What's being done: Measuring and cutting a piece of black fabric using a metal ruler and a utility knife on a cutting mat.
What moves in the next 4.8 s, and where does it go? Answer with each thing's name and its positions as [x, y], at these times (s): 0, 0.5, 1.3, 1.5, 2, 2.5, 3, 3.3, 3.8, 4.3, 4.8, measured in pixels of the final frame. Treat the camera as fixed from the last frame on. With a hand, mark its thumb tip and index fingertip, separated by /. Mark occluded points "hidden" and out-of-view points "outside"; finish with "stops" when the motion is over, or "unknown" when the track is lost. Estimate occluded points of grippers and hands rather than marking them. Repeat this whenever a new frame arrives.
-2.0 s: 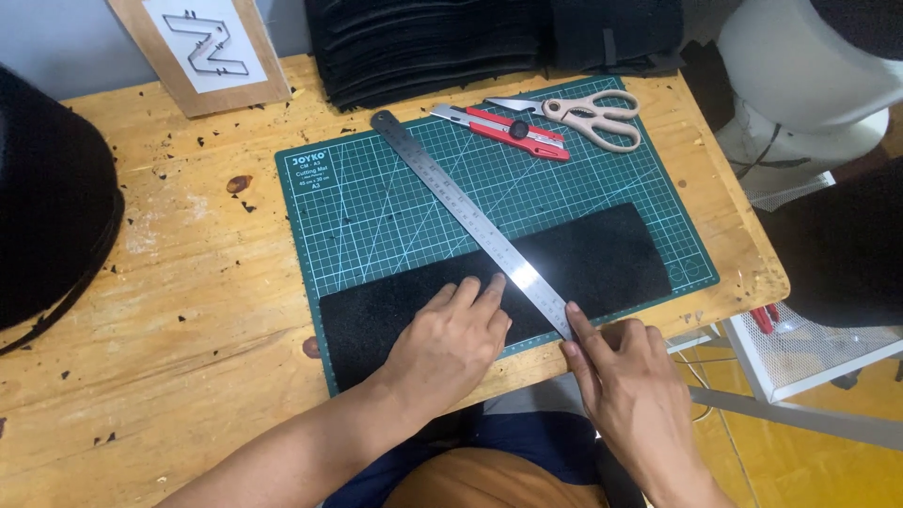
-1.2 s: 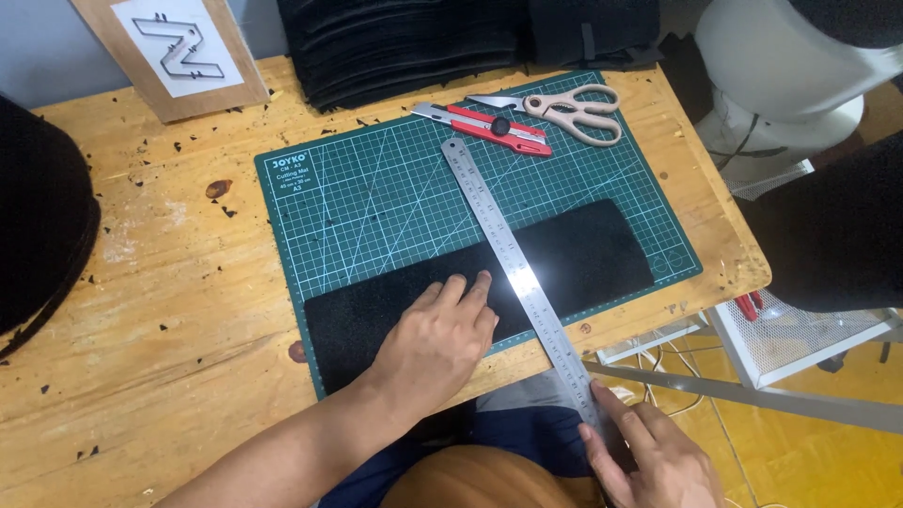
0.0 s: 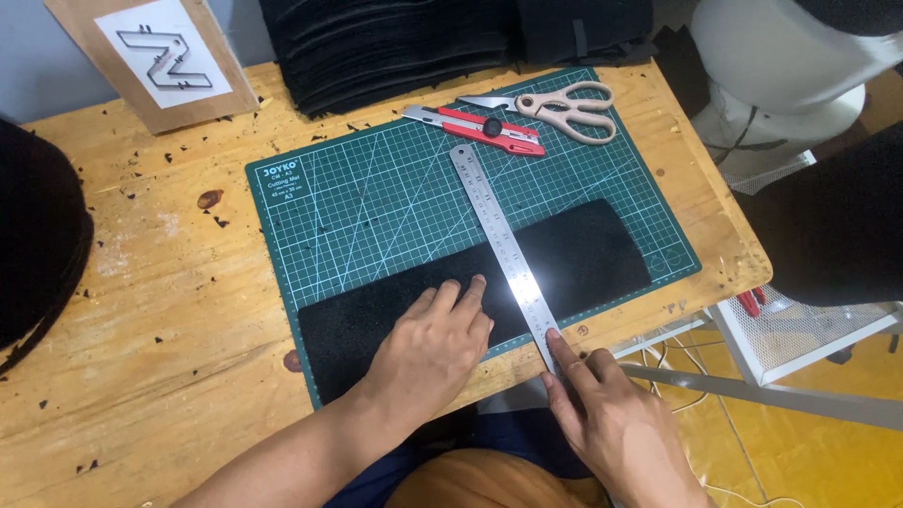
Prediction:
metal ruler: [540, 320] [540, 316] [537, 313] [539, 312] [541, 312] [550, 303] [550, 300] [542, 302] stops
left hand: [491, 323]/[471, 322] [484, 328]/[471, 328] [488, 330]/[475, 321] [488, 328]/[475, 320] [497, 303]/[490, 300] [519, 261]/[516, 233] [514, 264]/[516, 231] [527, 268]/[516, 230] [539, 285]/[512, 233] [537, 288]/[511, 233] [539, 294]/[509, 232]
right hand: [547, 384]/[550, 332] [539, 382]/[551, 321] [513, 309]/[505, 273] [518, 309]/[507, 272] [517, 309]/[509, 271] [523, 305]/[517, 282] [526, 303]/[516, 274] [559, 325]/[534, 284] [571, 346]/[579, 281] stops

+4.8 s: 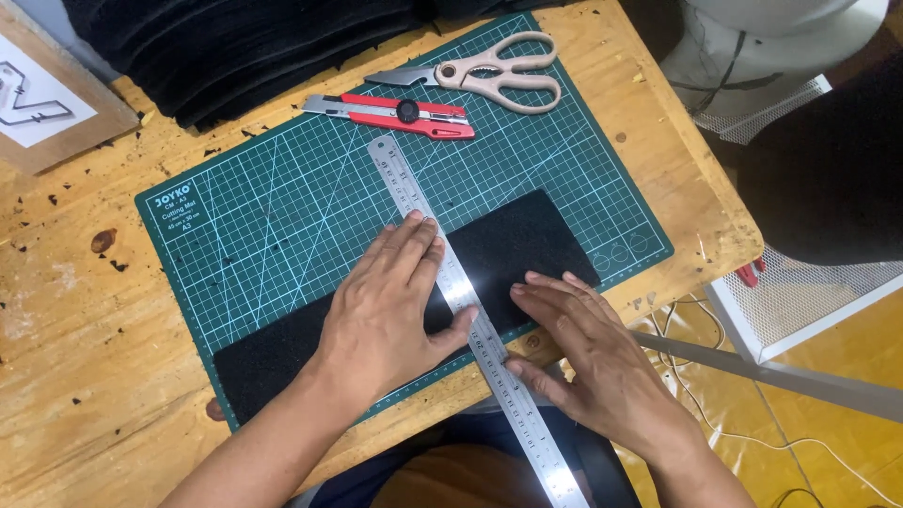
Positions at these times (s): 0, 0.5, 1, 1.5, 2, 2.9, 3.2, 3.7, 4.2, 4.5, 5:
metal ruler: [476, 320] [472, 317] [470, 315] [475, 320] [476, 329] stops
red utility knife: [394, 116] [394, 116] [394, 116] [394, 116] [381, 115] [545, 227] [511, 204] stops
left hand: [474, 309]/[438, 237] [499, 352]/[439, 241] stops
right hand: [509, 372]/[511, 293] [508, 370]/[509, 292] [505, 370]/[504, 295] [467, 218]/[470, 182] [401, 141]/[397, 98] [513, 275]/[552, 226] [475, 265]/[533, 211] [476, 260]/[527, 212] stops

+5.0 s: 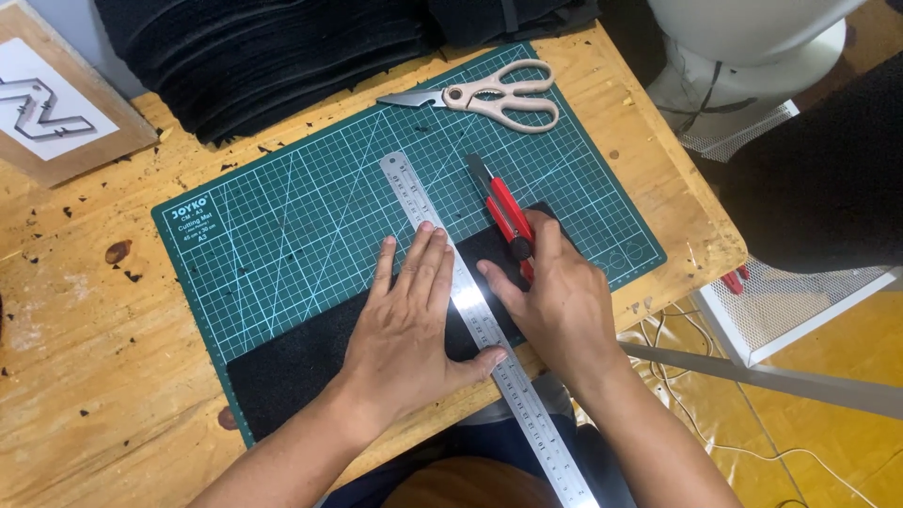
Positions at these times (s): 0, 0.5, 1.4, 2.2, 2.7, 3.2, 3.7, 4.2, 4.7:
metal ruler: [488, 336] [488, 335] [488, 337] [484, 331] [483, 330] [480, 330] [479, 325] stops
red utility knife: [508, 216] [507, 215] [518, 220] [498, 306] [482, 298] [480, 295] [479, 296] [480, 296] [484, 302]
right hand: [481, 267]/[528, 223] [481, 266]/[528, 221] [507, 254]/[533, 218] [502, 351]/[511, 284] [483, 340]/[485, 273] [480, 341]/[477, 274] [478, 342]/[476, 279] [479, 349]/[477, 282] [487, 358]/[482, 290]

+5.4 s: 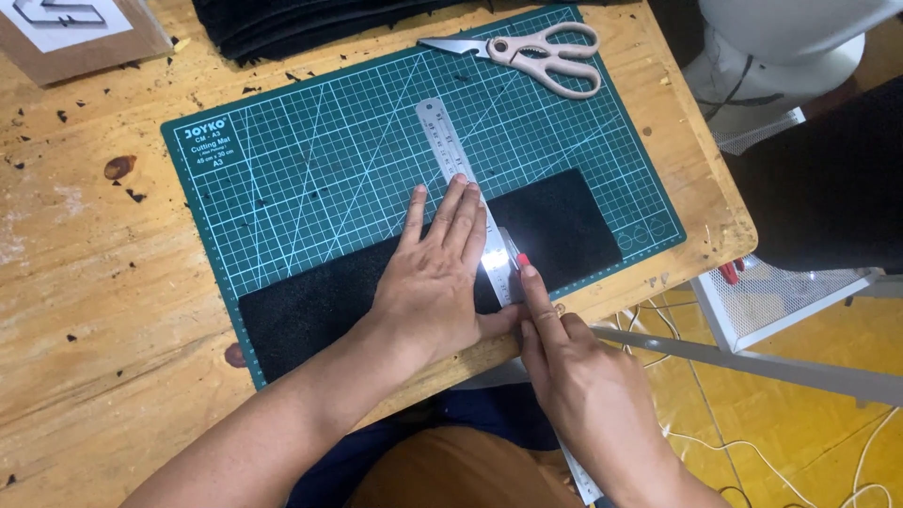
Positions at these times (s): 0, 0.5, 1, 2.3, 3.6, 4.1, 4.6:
red utility knife: [532, 281] [542, 306] [553, 332] [537, 271] [522, 253] [526, 265] [538, 297]
right hand: [524, 337]/[529, 267] [534, 362]/[538, 295] [546, 391]/[554, 324] [527, 319]/[534, 252] [514, 298]/[519, 236] [522, 314]/[523, 249] [528, 352]/[534, 282]

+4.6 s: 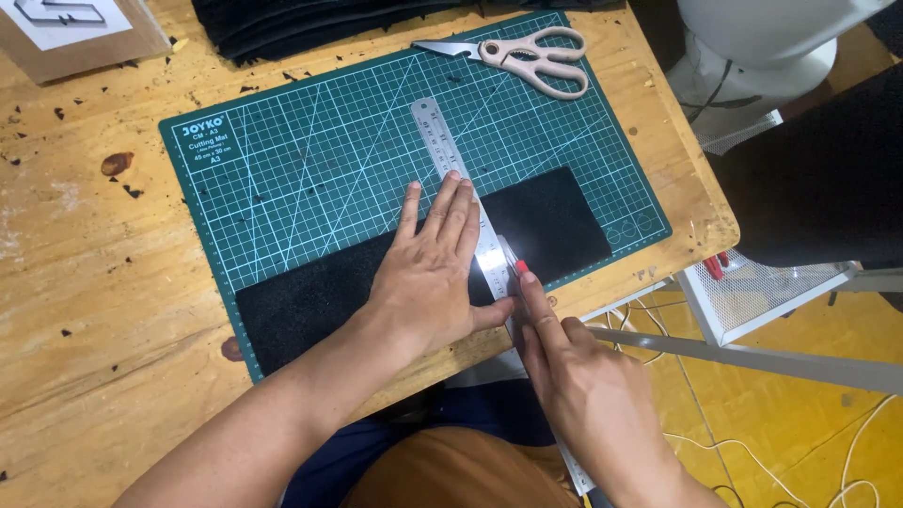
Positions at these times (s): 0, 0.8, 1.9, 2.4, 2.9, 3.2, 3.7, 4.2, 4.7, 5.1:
red utility knife: [532, 288] [551, 334] [573, 369] [524, 250] [518, 245] [520, 255] [528, 242] [515, 244] [575, 242] [594, 189]
right hand: [523, 342]/[528, 273] [544, 390]/[549, 325] [570, 423]/[575, 357] [517, 299]/[523, 233] [512, 288]/[514, 228] [515, 304]/[516, 240] [523, 286]/[527, 223] [510, 286]/[511, 226] [578, 294]/[590, 223] [529, 252]/[598, 187]

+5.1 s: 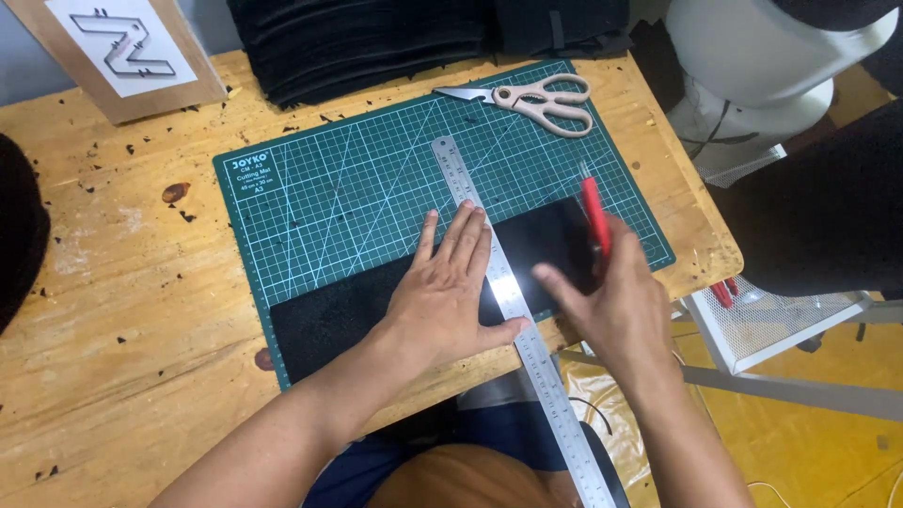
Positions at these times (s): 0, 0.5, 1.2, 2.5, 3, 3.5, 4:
metal ruler: [516, 310] [502, 305] [495, 296] [502, 256] [566, 186] [500, 190] [499, 201]
red utility knife: [597, 219] [580, 224] [577, 160] [585, 167] stops
black fabric strip: [447, 291] [446, 288] [439, 291] [430, 292] [423, 298] [353, 307] [330, 295]
left hand: [530, 324]/[490, 222] [516, 328]/[482, 224] [470, 285]/[443, 235] [469, 274]/[448, 241] [453, 264]/[454, 248] [389, 255]/[405, 238] [358, 248]/[366, 237]
right hand: [538, 275]/[602, 217] [544, 263]/[593, 210] [575, 186]/[594, 151] [527, 300]/[528, 281] [575, 192]/[565, 176] [500, 188]/[487, 180] [376, 247]/[349, 192]

